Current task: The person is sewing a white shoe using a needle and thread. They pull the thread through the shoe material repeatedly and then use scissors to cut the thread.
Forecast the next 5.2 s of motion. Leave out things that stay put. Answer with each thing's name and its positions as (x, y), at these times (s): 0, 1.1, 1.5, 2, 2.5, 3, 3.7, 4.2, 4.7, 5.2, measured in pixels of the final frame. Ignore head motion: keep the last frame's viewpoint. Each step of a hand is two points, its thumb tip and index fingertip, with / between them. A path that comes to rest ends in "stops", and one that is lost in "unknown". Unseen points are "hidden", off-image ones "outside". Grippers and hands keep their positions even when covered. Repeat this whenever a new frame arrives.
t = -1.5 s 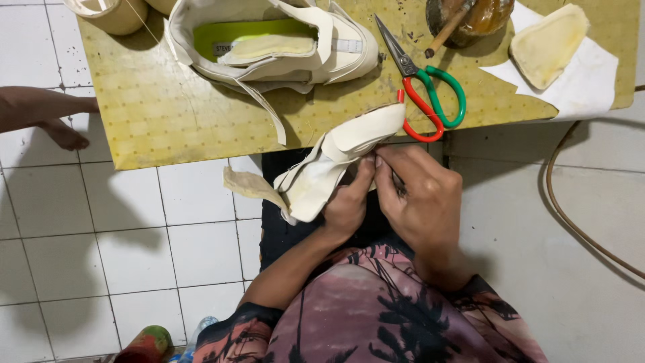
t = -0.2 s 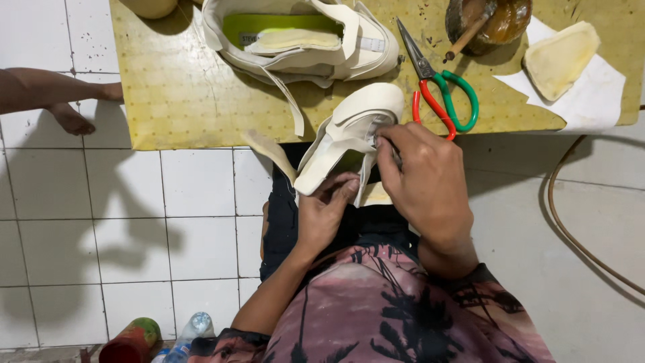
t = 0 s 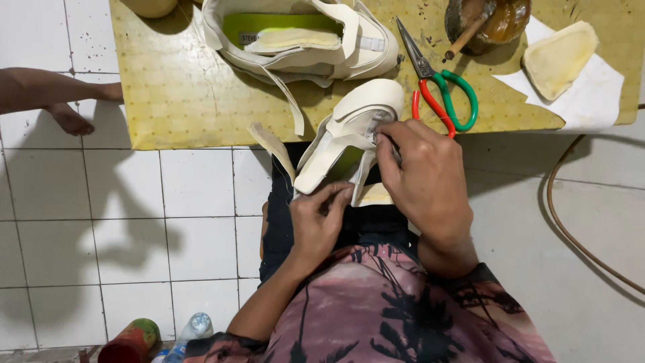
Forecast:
wooden-handled sewing awl: (392, 150) hidden hidden hidden (396, 157) (391, 158) (424, 158) (426, 164) (436, 174) (443, 181)
thin white thread: (289, 190) hidden hidden hidden hidden hidden (385, 148) (388, 150) hidden hidden
left hand: (353, 191)/(357, 190) (361, 166)/(363, 160) (354, 166)/(360, 160) (352, 164)/(354, 158) (345, 152)/(346, 137) (347, 148)/(355, 143) (342, 144)/(351, 138) (347, 143)/(361, 143) (344, 136)/(358, 134) (323, 146)/(332, 143)
right hand: (382, 136)/(377, 137) (383, 150)/(380, 150) (382, 148)/(380, 153) (373, 146)/(371, 145) (377, 147)/(379, 138) (379, 144)/(373, 142) (390, 155)/(392, 153) (397, 158)/(397, 155) (396, 133)/(392, 127) (431, 181)/(434, 177)

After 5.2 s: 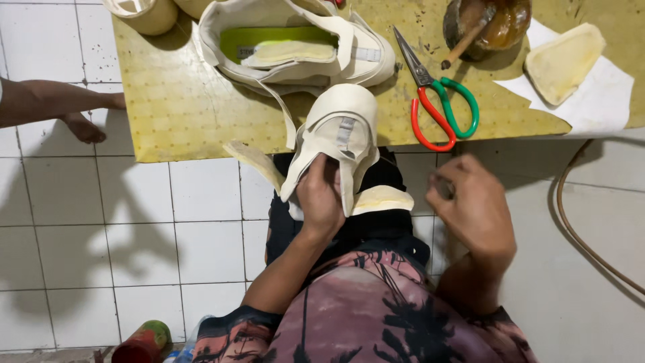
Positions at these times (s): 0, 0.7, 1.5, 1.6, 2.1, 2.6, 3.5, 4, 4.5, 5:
white shoe with straps: (335, 140) (354, 140) (350, 134) (350, 135) (348, 135) (349, 135) (348, 139) (348, 139) (334, 152) (342, 144)
wooden-handled sewing awl: (443, 188) (424, 108) (405, 161) (404, 162) (402, 164) hidden hidden (418, 159) (411, 146) (414, 132)
left hand: (321, 153)/(331, 149) (308, 174)/(322, 157) (354, 151)/(357, 137) (356, 152)/(357, 136) (352, 148)/(356, 146) (359, 142)/(360, 138) (359, 148)/(367, 153) (354, 147)/(360, 147) (374, 163)/(360, 152) (357, 136)/(360, 147)
right hand: (431, 188)/(434, 184) (377, 97)/(386, 81) (373, 135)/(379, 126) (374, 133)/(380, 128) (372, 136)/(377, 130) (372, 139)/(374, 140) (372, 144)/(375, 145) (381, 142)/(383, 134) (367, 122)/(373, 114) (374, 121)/(377, 103)

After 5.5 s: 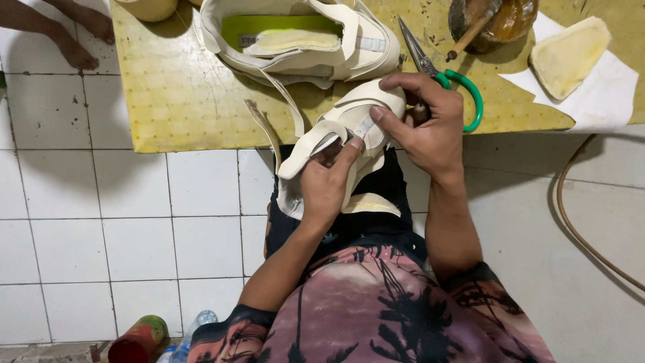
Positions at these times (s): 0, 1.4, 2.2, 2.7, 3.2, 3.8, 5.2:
white shoe with straps: (347, 129) (343, 132) (348, 128) (348, 129) (351, 131) (353, 136) (345, 144)
wooden-handled sewing awl: (419, 113) (419, 116) (391, 172) (391, 173) (396, 175) (401, 176) (390, 168)
left hand: (360, 137)/(357, 142) (359, 141)/(360, 138) (367, 132)/(364, 146) (365, 129)/(364, 143) (373, 131)/(367, 139) (386, 139)/(361, 135) (347, 166)/(354, 162)
right hand: (374, 102)/(382, 85) (373, 109)/(387, 78) (378, 151)/(369, 135) (379, 151)/(368, 136) (387, 154)/(376, 141) (394, 155)/(381, 140) (384, 155)/(374, 152)

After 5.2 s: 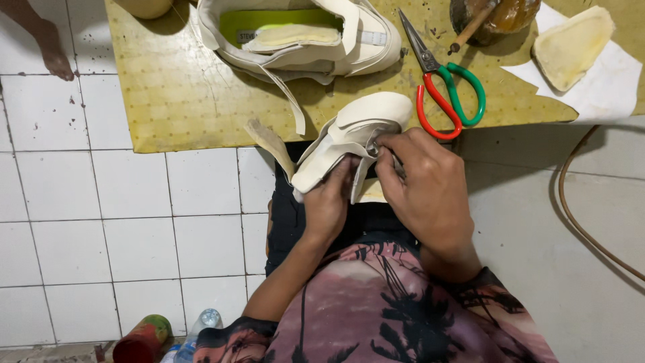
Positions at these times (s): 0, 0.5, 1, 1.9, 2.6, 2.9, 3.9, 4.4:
wooden-handled sewing awl: (394, 162) (403, 157) (406, 158) hidden (413, 164) (408, 161) (426, 162) (434, 178)
thin white thread: hidden hidden (289, 180) hidden hidden hidden hidden (394, 159)
left hand: (349, 161)/(357, 157) (348, 178)/(355, 184) (355, 149)/(359, 151) (361, 157)/(358, 146) (362, 149)/(362, 140) (359, 143)/(363, 148) (356, 139)/(362, 141) (355, 141)/(365, 148)
right hand: (387, 149)/(378, 146) (392, 143)/(385, 139) (390, 145)/(386, 142) (386, 147)/(382, 146) (387, 151)/(391, 145) (377, 147)/(388, 138) (402, 131)/(394, 124) (398, 166)/(398, 169)

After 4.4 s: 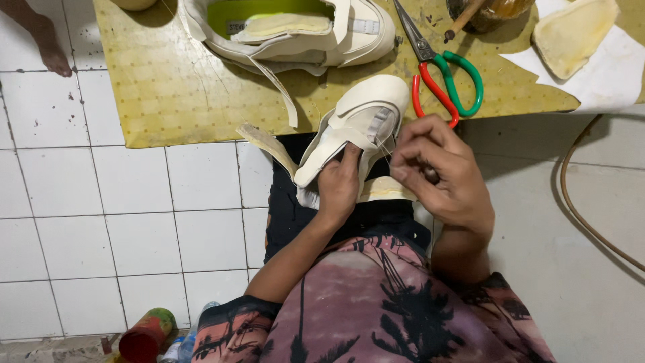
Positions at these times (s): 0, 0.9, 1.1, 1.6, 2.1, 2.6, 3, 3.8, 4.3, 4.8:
white shoe with straps: (353, 131) (353, 133) (346, 131) (354, 129) (351, 119) (349, 126) (350, 125) (350, 118) (349, 117) (347, 122)
wooden-handled sewing awl: (427, 172) (393, 164) (404, 149) (429, 114) (425, 121) (412, 159) (418, 157) (411, 166) (412, 164) (422, 161)
thin white thread: (386, 153) hidden hidden hidden hidden (365, 136) (371, 137) (377, 146) stops
left hand: (349, 136)/(359, 142) (352, 125)/(361, 130) (336, 142)/(347, 131) (348, 139)/(354, 124) (350, 147)/(349, 133) (349, 143)/(349, 124) (346, 145)/(348, 129) (350, 143)/(350, 131) (356, 132)/(357, 127) (345, 144)/(348, 157)
right hand: (391, 161)/(390, 163) (382, 140)/(376, 140) (462, 143)/(466, 135) (379, 98)/(395, 76) (390, 96)/(391, 88) (373, 133)/(378, 129) (378, 128)/(387, 122) (380, 156)/(380, 157) (381, 155)/(380, 157) (387, 153)/(387, 152)

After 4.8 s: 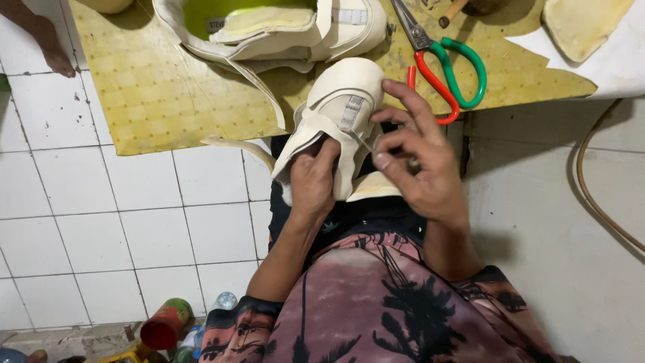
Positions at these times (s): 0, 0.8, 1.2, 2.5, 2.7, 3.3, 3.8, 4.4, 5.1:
white shoe with straps: (335, 121) (335, 134) (337, 130) (340, 122) (339, 122) (340, 127) (342, 133) (343, 129) (340, 138)
wooden-handled sewing awl: (412, 163) (417, 131) (411, 127) (392, 176) (390, 176) hidden hidden hidden (381, 163)
thin white thread: (364, 143) hidden hidden hidden hidden hidden hidden hidden (336, 181)
left hand: (336, 143)/(340, 156) (348, 142)/(350, 139) (357, 138)/(357, 138) (355, 129)/(352, 131) (357, 128)/(352, 134) (365, 127)/(362, 148) (370, 125)/(355, 133) (363, 158)/(353, 154) (317, 175)/(323, 155)
right hand: (375, 156)/(374, 154) (375, 105)/(377, 93) (354, 119)/(379, 87) (373, 150)/(364, 132) (373, 149)/(362, 131) (383, 155)/(368, 139) (386, 152)/(370, 140) (373, 142)/(370, 135) (371, 150)/(363, 144)

